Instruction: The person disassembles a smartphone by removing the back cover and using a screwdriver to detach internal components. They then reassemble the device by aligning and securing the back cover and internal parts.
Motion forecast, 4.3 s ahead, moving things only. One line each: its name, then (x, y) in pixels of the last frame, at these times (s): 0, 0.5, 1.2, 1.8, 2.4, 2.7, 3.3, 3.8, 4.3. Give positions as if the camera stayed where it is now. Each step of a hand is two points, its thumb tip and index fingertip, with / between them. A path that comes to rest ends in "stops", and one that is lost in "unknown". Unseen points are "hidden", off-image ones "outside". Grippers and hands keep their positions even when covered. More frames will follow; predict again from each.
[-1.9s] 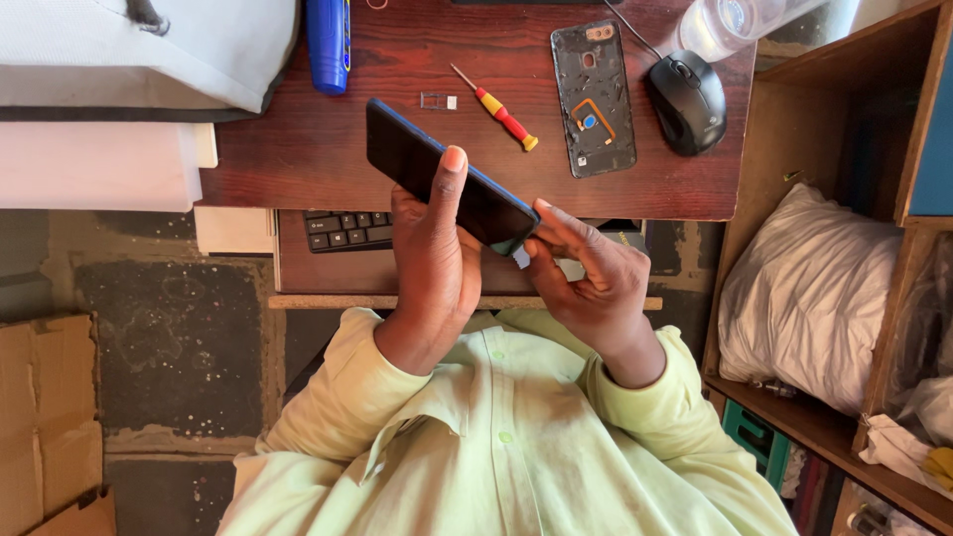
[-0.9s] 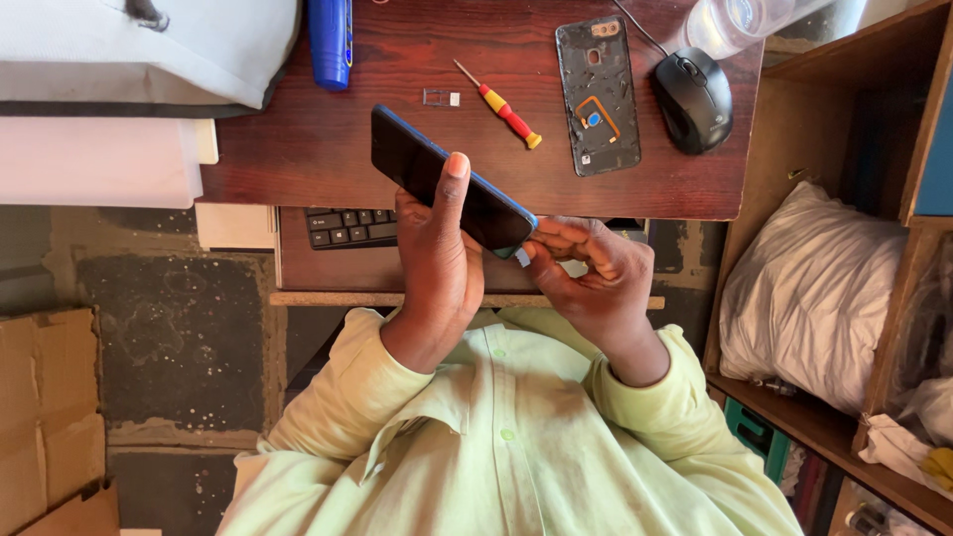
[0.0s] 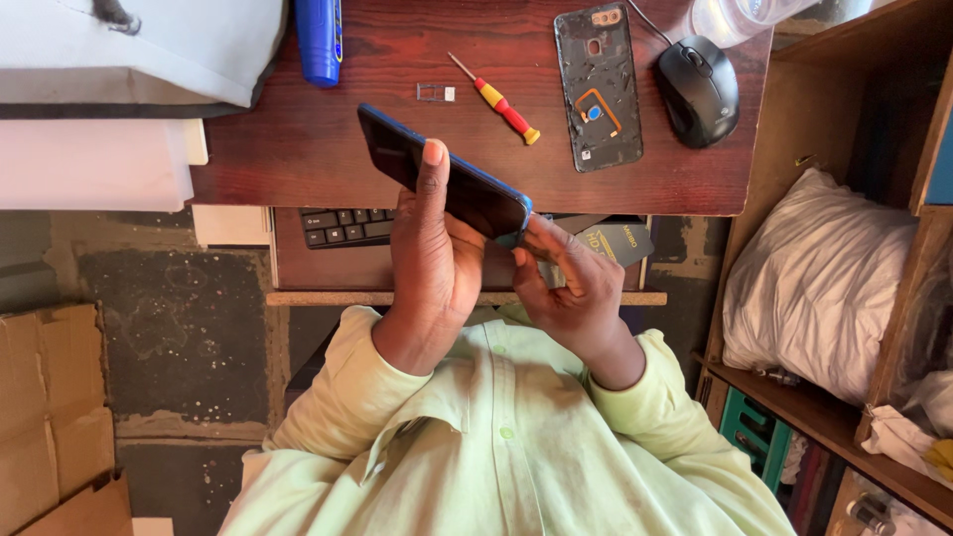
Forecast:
Oppo smartphone body: (445, 176) (447, 177) (451, 183) (446, 179) (436, 184) (424, 187) (429, 190) (434, 178) (465, 189)
blue-edged phone midframe: (454, 159) (457, 164) (457, 165) (453, 163) (439, 170) (437, 172) (457, 179) (455, 167) (508, 173)
left hand: (424, 151)/(443, 147) (433, 154)/(445, 159) (421, 149)/(454, 160) (421, 150)/(448, 153) (437, 176)/(417, 160) (457, 191)/(400, 160) (487, 199)/(416, 166) (477, 187)/(417, 150) (530, 227)/(432, 133)
right hand: (521, 252)/(532, 214) (527, 248)/(532, 207) (522, 251)/(538, 208) (523, 257)/(541, 205) (539, 236)/(547, 202) (543, 232)/(542, 202) (548, 236)/(540, 211) (551, 237)/(543, 208) (543, 233)/(542, 193)

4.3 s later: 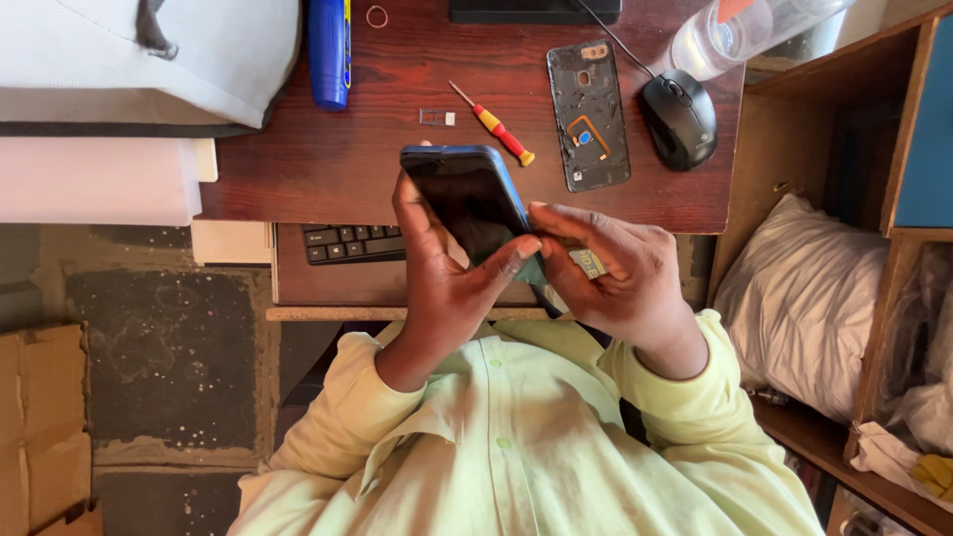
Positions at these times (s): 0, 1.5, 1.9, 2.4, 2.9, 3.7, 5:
Oppo smartphone body: (469, 205) (492, 203) (505, 204) (476, 169) (493, 179) (478, 175) (443, 173)
blue-edged phone midframe: (509, 191) (505, 163) (517, 165) (495, 161) (516, 173) (500, 169) (566, 142)
left hand: (530, 241)/(438, 154) (508, 252)/(451, 128) (495, 262)/(485, 135) (517, 201)/(486, 123) (528, 213)/(477, 110) (516, 206)/(467, 112) (386, 163)/(453, 94)
right hand: (541, 247)/(541, 209) (558, 195)/(545, 172) (569, 196)/(545, 168) (514, 256)/(527, 204) (547, 251)/(538, 215) (528, 248)/(529, 211) (597, 192)/(606, 164)

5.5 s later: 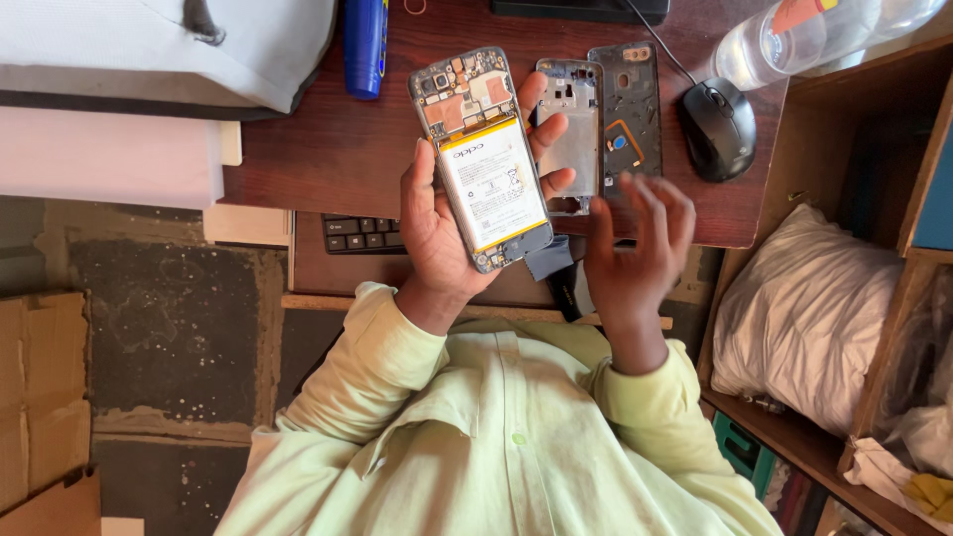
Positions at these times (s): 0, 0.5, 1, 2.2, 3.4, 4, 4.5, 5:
Oppo smartphone body: (481, 159) (493, 161) (497, 159) (537, 214) (575, 244) (555, 223) (549, 225) (547, 222)
left hand: (413, 137)/(499, 86) (428, 157)/(513, 87) (443, 147)/(502, 86) (477, 241)/(558, 128) (514, 251)/(599, 162) (570, 225)/(566, 182) (567, 220)/(563, 194) (567, 213)/(557, 189)
right hand: (600, 199)/(626, 179) (533, 269)/(577, 238) (550, 256)/(563, 229) (587, 249)/(613, 238) (611, 239)/(659, 220) (544, 281)/(559, 252) (535, 271)/(560, 248) (534, 273)/(557, 248)

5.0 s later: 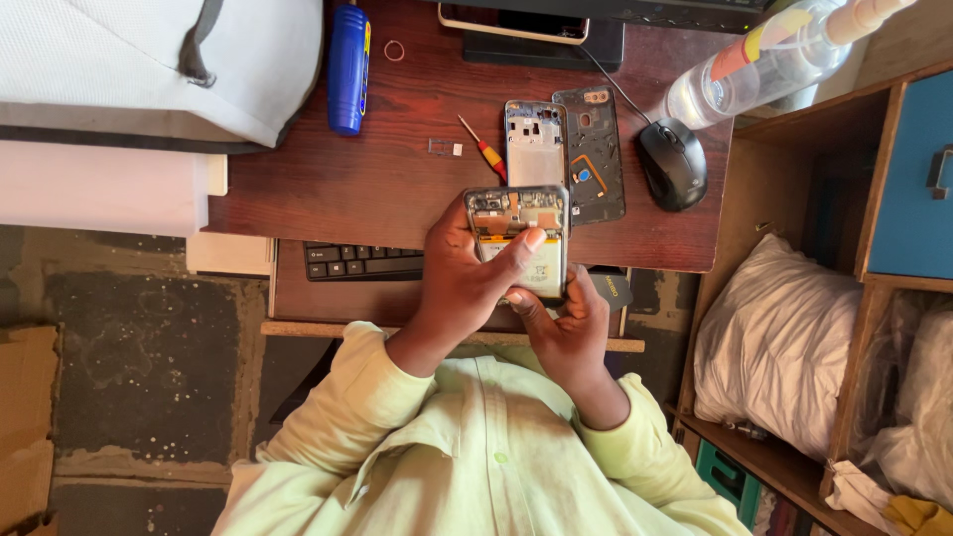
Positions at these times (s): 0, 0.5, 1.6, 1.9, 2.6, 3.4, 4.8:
Oppo smartphone body: (520, 244) (526, 257) (529, 261) (528, 262) (506, 233) (470, 200) (459, 200)
small black speaker module: hidden hidden hidden hidden (537, 310) (514, 275) (538, 252)
left hand: (535, 235)/(527, 213) (542, 259)/(533, 230) (539, 267)/(528, 233) (544, 267)/(529, 232) (507, 239)/(548, 203) (493, 220)/(486, 161) (462, 202)/(474, 162)
right hand: (510, 293)/(531, 269) (515, 293)/(537, 263) (515, 304)/(535, 271) (515, 306)/(533, 269) (524, 304)/(526, 263) (519, 289)/(533, 251) (563, 261)/(558, 246)

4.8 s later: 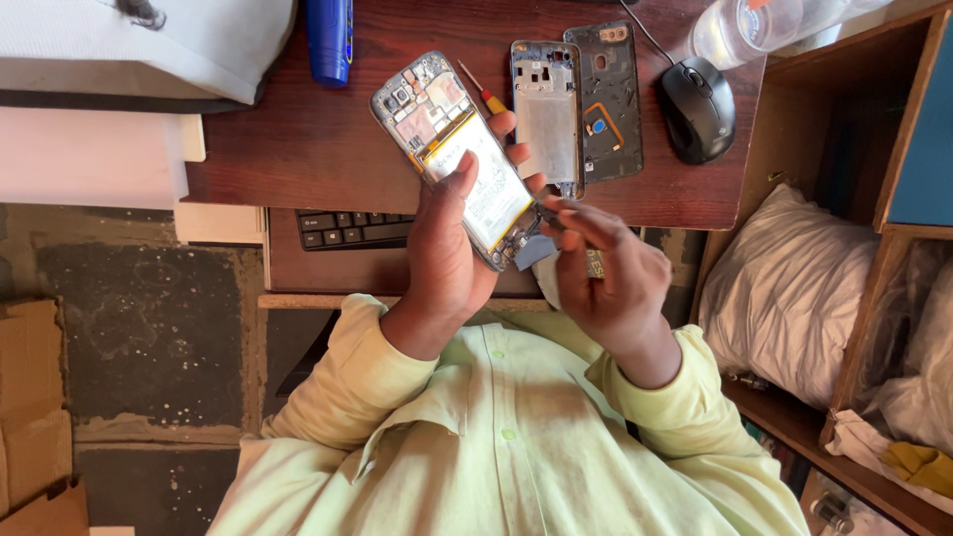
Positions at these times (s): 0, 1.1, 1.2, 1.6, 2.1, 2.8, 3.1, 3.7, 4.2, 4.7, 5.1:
small black speaker module: (546, 216) (606, 233) (604, 244) (554, 280) (539, 260) (536, 261) (534, 263) (535, 263) (536, 258) stops
left hand: (460, 162)/(472, 115) (445, 178)/(485, 124) (443, 178)/(486, 127) (442, 183)/(485, 126) (445, 189)/(488, 131) (460, 202)/(497, 141) (464, 203)/(500, 142) (470, 203)/(502, 143) (471, 202)/(497, 139) (466, 198)/(499, 138) (469, 197)/(504, 134)
right hand: (574, 225)/(569, 209) (607, 244)/(649, 228) (610, 250)/(645, 238) (546, 303)/(556, 314) (528, 286)/(530, 295) (524, 287)/(525, 288) (532, 278)/(539, 281) (547, 267)/(547, 258) (551, 259)/(548, 257) (542, 261)/(537, 259) (535, 267)/(543, 252)

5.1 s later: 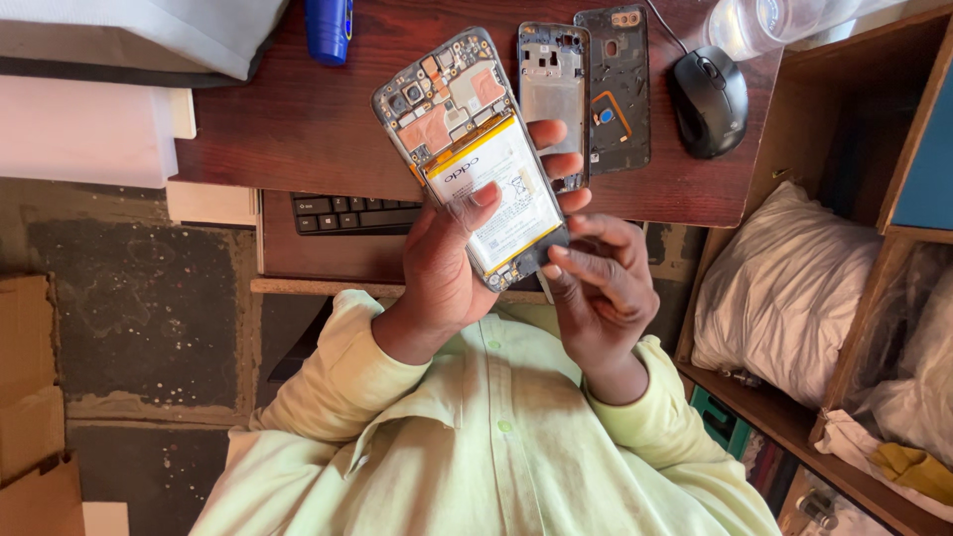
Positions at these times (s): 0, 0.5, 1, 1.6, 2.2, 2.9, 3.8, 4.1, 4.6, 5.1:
Oppo smartphone body: (472, 158) (494, 145) (487, 147) (492, 150) (481, 149) (480, 154) (476, 162) (478, 162) (481, 164) (486, 152)
small black speaker module: (541, 252) (561, 239) (553, 241) (558, 232) (555, 224) (549, 231) (554, 239) (556, 239) (555, 240) (560, 227)
left hand: (483, 192)/(521, 124) (538, 236)/(536, 135) (533, 250)/(523, 135) (540, 246)/(524, 135) (538, 234)/(506, 133) (525, 239)/(511, 150) (532, 247)/(538, 169) (531, 249)/(536, 167) (529, 250)/(544, 170) (534, 239)/(521, 149)
right hand: (546, 265)/(555, 249) (565, 257)/(587, 225) (568, 255)/(584, 236) (574, 244)/(583, 223) (544, 249)/(576, 211) (567, 223)/(572, 206) (575, 235)/(572, 224) (584, 234)/(573, 225) (577, 234)/(574, 222) (569, 231)/(571, 208)

